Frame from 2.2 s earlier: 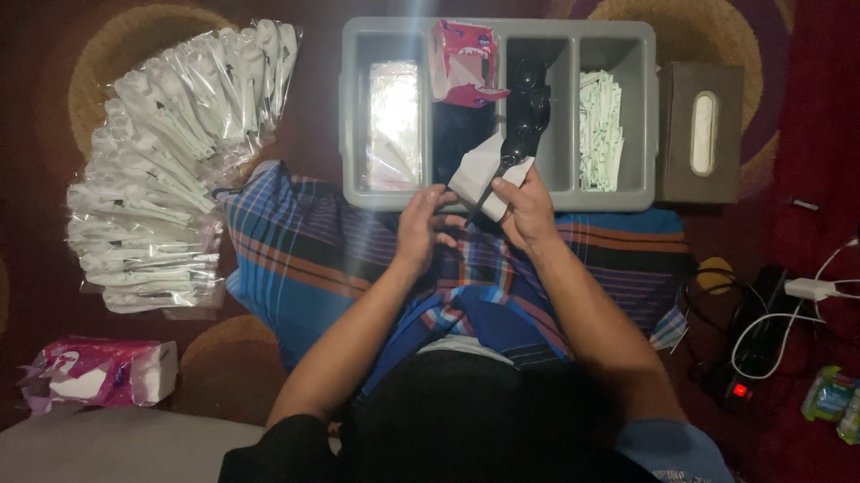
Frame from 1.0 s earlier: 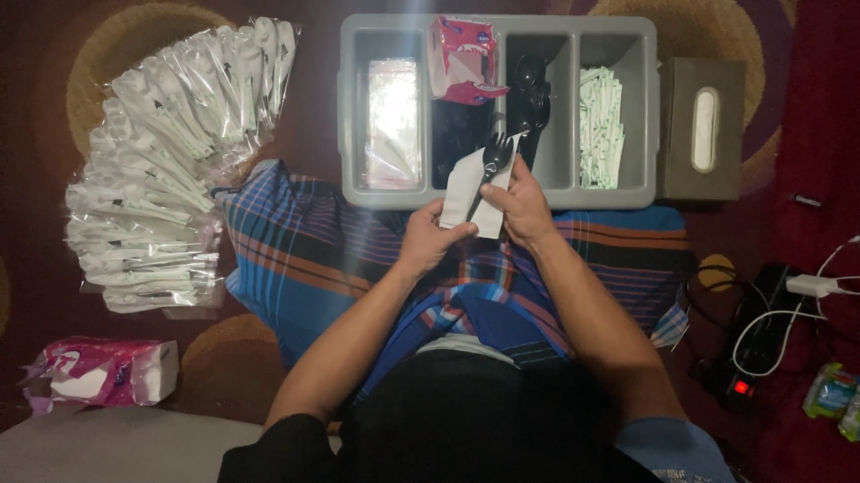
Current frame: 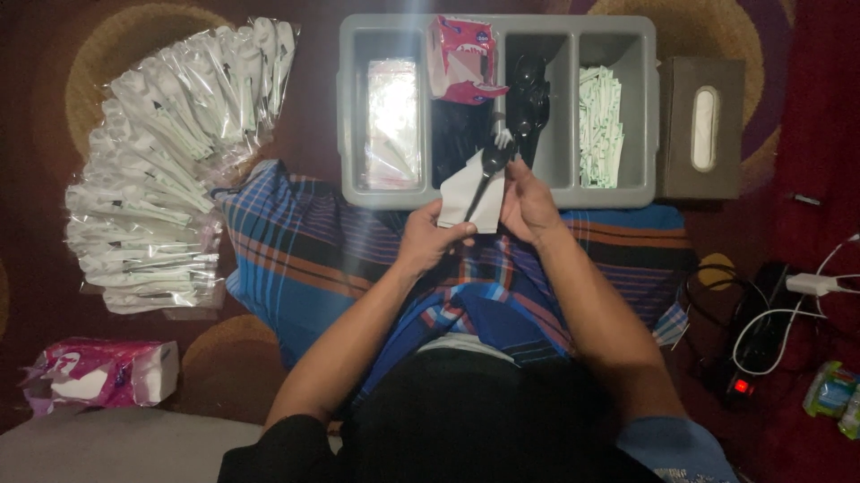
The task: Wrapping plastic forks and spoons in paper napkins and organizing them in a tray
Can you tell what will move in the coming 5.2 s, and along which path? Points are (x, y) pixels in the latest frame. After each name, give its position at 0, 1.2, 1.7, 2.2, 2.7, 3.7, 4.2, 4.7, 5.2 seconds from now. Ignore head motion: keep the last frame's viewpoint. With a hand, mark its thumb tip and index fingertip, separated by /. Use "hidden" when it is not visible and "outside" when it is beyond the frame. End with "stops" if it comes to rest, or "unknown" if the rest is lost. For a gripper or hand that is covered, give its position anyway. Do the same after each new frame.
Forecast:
white paper napkin: (474, 192) (489, 182) (490, 182) (500, 175) stops
left hand: (475, 230)/(463, 213) (473, 231)/(465, 215) (472, 230)/(463, 215) (471, 219)/(465, 225) (465, 220)/(469, 222) (463, 216)/(466, 217) (463, 215)/(464, 222) (478, 234)/(467, 221) (476, 233)/(466, 221)
right hand: (519, 158)/(492, 156) (524, 162)/(514, 146) (510, 174)/(515, 149) (502, 170)/(525, 146) (505, 170)/(526, 149) (510, 165)/(525, 154) (510, 168)/(526, 152) (506, 168)/(527, 151) (521, 156)/(526, 150)

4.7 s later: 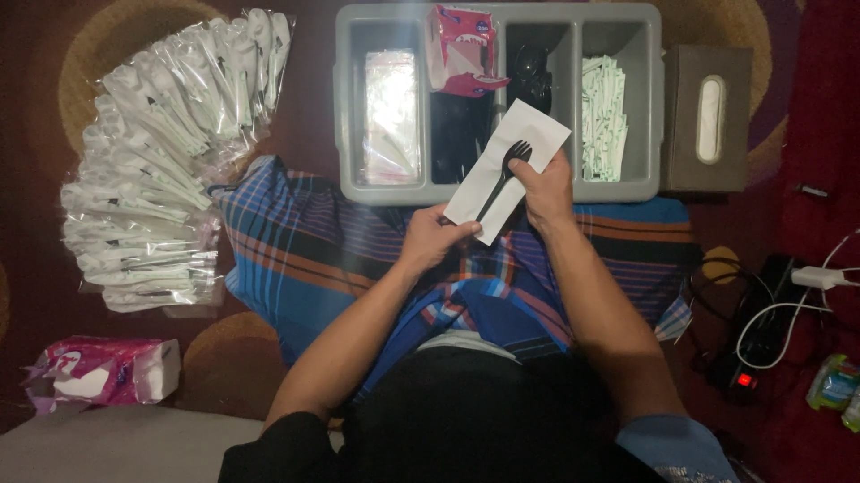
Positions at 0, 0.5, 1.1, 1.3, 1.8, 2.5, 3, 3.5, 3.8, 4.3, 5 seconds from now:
white paper napkin: (507, 170) (503, 172) (505, 171) (507, 171) (507, 172) (486, 177) (485, 175) (483, 178) (470, 193) stops
black plastic fork and spoon set: (503, 180) (498, 182) (502, 182) (502, 182) (503, 184) (485, 187) (482, 186) (482, 189) (467, 217) (461, 226) (462, 227)
left hand: (479, 230)/(469, 217) (477, 230)/(467, 217) (475, 230)/(467, 221) (477, 231)/(466, 219) (476, 230)/(466, 219) (470, 223)/(461, 211) (468, 221)/(459, 206) (471, 224)/(460, 209) (444, 189)/(442, 175) (453, 196)/(453, 180) (472, 214)/(470, 196)
right hand: (508, 163)/(529, 146) (523, 151)/(528, 145) (547, 144)/(537, 138) (549, 144)/(539, 138) (547, 142)/(533, 140) (505, 171)/(498, 154) (503, 174)/(499, 164) (479, 183)/(491, 171) (464, 211)/(476, 195) (462, 217)/(467, 202) (464, 212)/(472, 190)

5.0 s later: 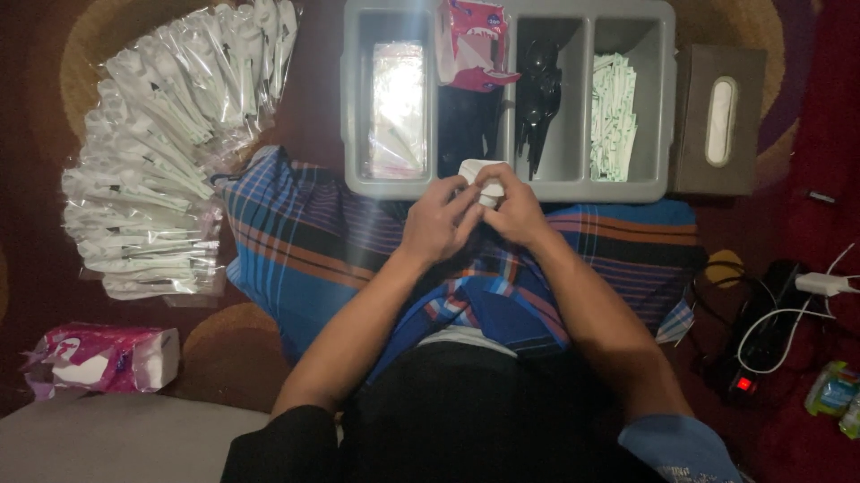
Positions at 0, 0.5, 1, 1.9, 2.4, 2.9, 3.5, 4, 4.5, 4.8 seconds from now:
white paper napkin: (481, 184) (475, 189) (471, 195) (473, 204) (470, 203) (477, 199) (459, 195) (459, 199) (438, 160) (433, 158)
black plastic fork and spoon set: (468, 218) (469, 219) (465, 225) (464, 223) (462, 223) (469, 222) (459, 219) (465, 220) (444, 172) (441, 167)
left hand: (479, 206)/(477, 187) (442, 180)/(446, 174) (464, 194)/(462, 185) (464, 196)/(458, 189) (465, 195)/(457, 190) (474, 199)/(467, 186) (448, 180)/(452, 180) (458, 190)/(454, 190) (428, 130)/(421, 156) (419, 129)/(414, 157)
right hand: (470, 203)/(479, 180) (471, 205)/(474, 173) (462, 217)/(464, 187) (486, 179)/(482, 175) (475, 199)/(482, 191) (477, 196)/(485, 189) (459, 201)/(469, 197) (462, 202)/(470, 202) (477, 190)/(477, 186) (474, 189)/(476, 186)

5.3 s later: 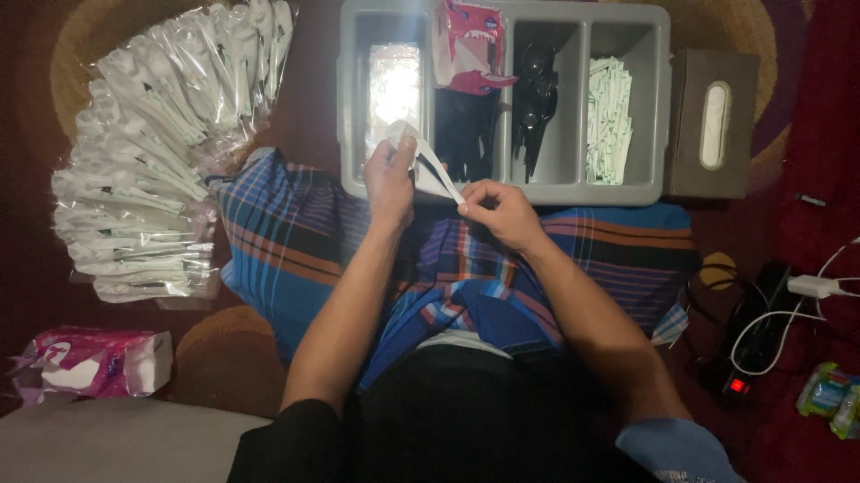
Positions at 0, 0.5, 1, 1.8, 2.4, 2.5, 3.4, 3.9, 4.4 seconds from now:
white paper napkin: (426, 162) (432, 170) (450, 184) (473, 165) (500, 150) stops
black plastic fork and spoon set: (431, 169) (437, 176) (451, 196) (472, 177) (500, 158) (501, 160) hidden hidden hidden
left hand: (421, 127)/(418, 150) (428, 145)/(422, 163) (450, 162)/(446, 165) (455, 167)/(458, 161) (470, 184)/(469, 170) (474, 185)/(472, 174) (490, 200)/(483, 200) (491, 211)/(487, 204) (490, 211)/(496, 198)
right hand: (459, 213)/(466, 209) (456, 223)/(464, 158) (453, 246)/(459, 158) (460, 221)/(491, 133) (474, 206)/(526, 125) (476, 207)/(530, 123) (486, 201)/(532, 126) (481, 202)/(524, 130) (490, 206)/(524, 130)

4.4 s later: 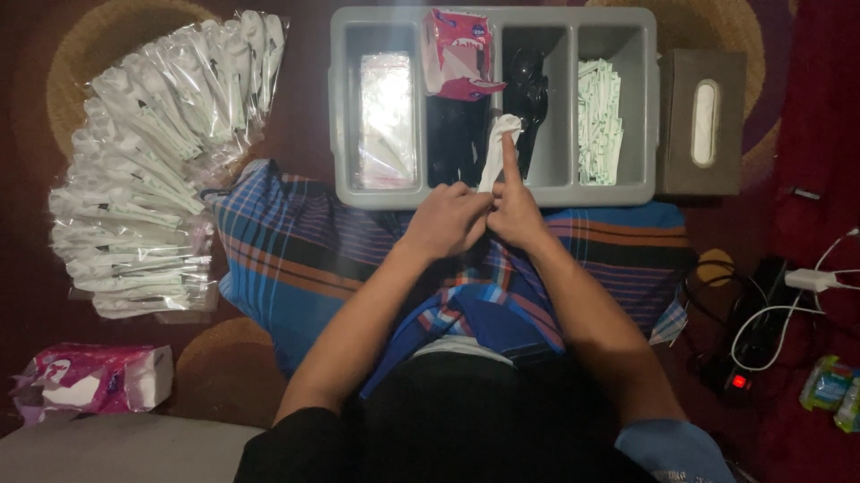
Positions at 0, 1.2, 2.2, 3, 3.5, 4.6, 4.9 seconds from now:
white paper napkin: (496, 153) (483, 155) (475, 151) (509, 154) (504, 159) stops
left hand: (484, 218)/(489, 205) (476, 202)/(462, 190) (468, 201)/(461, 203) (473, 194)/(472, 178) (474, 205)/(481, 186) (471, 207)/(464, 196) (468, 204)/(468, 198)
right hand: (483, 213)/(514, 137) (473, 213)/(506, 135) (468, 207)/(495, 137) (476, 181)/(482, 175) (479, 184)/(483, 175) stops

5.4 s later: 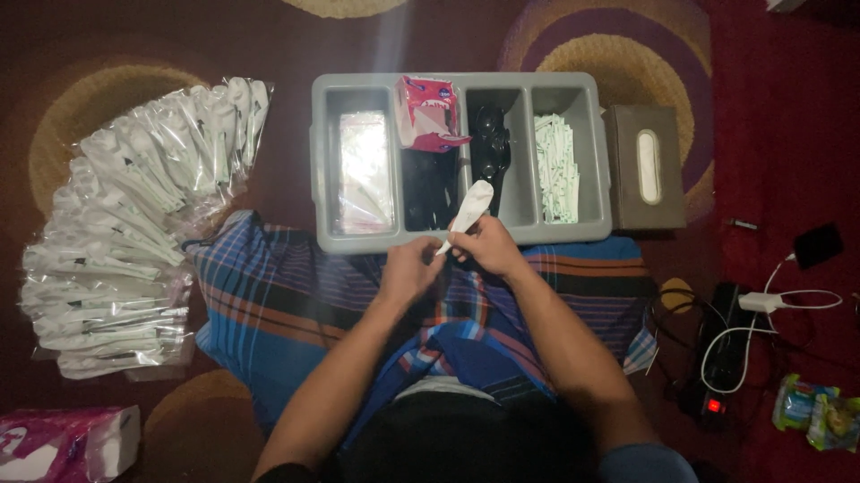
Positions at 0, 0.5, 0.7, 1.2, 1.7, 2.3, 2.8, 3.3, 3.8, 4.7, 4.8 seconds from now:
white paper napkin: (469, 212) (442, 197) (435, 191) (435, 177) (435, 174) (428, 176) (442, 184) (454, 194) (443, 183) stops
left hand: (441, 258)/(439, 246) (414, 239)/(412, 237) (406, 234)/(406, 229) (418, 225)/(415, 214) (428, 228)/(422, 218) (429, 227)/(427, 221) (437, 233)/(432, 225) (443, 242)/(440, 236) (444, 235)/(438, 227) stops
right hand: (449, 239)/(449, 232) (440, 280)/(435, 263) (425, 308)/(431, 265) (414, 289)/(419, 273) (402, 282)/(409, 261) (409, 312)/(434, 285) (416, 335)/(425, 283) (404, 333)/(431, 319) (473, 301)/(458, 272) (558, 181)/(560, 175) (560, 180)/(563, 174)

